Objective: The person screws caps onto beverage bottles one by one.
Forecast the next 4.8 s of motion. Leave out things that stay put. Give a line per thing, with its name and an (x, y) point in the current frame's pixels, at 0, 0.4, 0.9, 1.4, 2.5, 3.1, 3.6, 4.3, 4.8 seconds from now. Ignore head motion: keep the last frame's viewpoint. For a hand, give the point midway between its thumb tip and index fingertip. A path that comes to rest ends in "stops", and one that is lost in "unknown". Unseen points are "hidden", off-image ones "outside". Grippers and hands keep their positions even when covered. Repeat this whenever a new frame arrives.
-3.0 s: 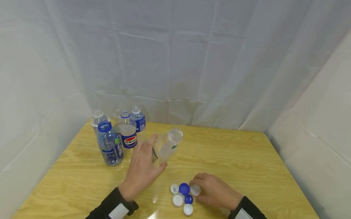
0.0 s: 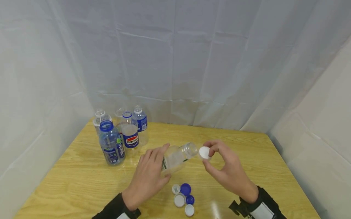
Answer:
clear bottle with green and white label: (173, 159) (175, 160) (175, 161) (175, 162) (176, 163) (177, 166) (177, 166) stops
white bottle cap: (205, 153) (201, 154) (201, 155) (201, 157) (204, 158) (203, 160) (204, 160) (203, 161) (202, 163)
left hand: (165, 159) (168, 160) (169, 161) (169, 161) (170, 162) (171, 164) stops
right hand: (201, 156) (193, 152) (192, 153) (193, 156) (195, 157) (196, 161) (194, 159) (196, 161) (193, 163)

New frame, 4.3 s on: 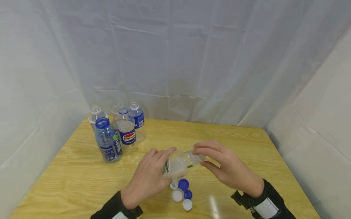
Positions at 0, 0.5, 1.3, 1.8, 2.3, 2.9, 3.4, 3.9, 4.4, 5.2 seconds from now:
clear bottle with green and white label: (174, 164) (174, 165) (177, 164) (178, 162) (178, 159) (185, 152) (205, 143) (221, 137) (233, 132) (240, 131)
white bottle cap: (200, 157) (199, 159) (202, 156) (203, 152) (201, 147) (207, 137) (222, 123) (237, 115) (248, 110) (256, 111)
left hand: (169, 162) (168, 162) (171, 161) (172, 160) (174, 157) (176, 153) (170, 155) (164, 156) (161, 157) (160, 158)
right hand: (193, 157) (190, 159) (192, 153) (193, 150) (191, 144) (198, 134) (211, 122) (227, 113) (237, 109) (246, 109)

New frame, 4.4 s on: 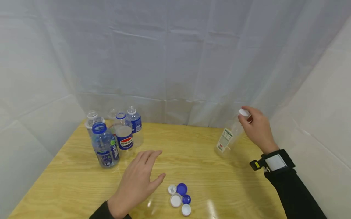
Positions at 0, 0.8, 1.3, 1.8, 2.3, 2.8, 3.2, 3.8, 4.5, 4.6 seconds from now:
clear bottle with green and white label: (230, 135) (238, 134) stops
white bottle cap: (244, 113) (252, 113) stops
left hand: (159, 161) (158, 162) (157, 163) (157, 164) (157, 164) (157, 164) (157, 164) (151, 163) (104, 143) (98, 141)
right hand: (234, 112) (242, 112) (241, 113) (238, 112) (219, 123) (203, 138) (192, 154) (186, 169) stops

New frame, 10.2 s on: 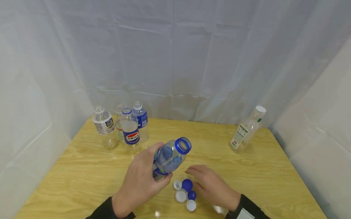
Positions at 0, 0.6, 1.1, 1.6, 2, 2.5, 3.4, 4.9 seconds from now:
wide-mouth blue bottle: (167, 159) (165, 159) (164, 160) (165, 161) (167, 164) (169, 166) (173, 170) (176, 175)
large blue bottle cap: (187, 184) (187, 186) (188, 186) (190, 182) (193, 175) (199, 163) (198, 156) (198, 166)
left hand: (163, 158) (160, 158) (159, 159) (161, 161) (163, 163) (164, 165) (167, 169) (173, 174)
right hand: (184, 175) (181, 181) (181, 184) (182, 180) (184, 174) (189, 162) (196, 161) (190, 163)

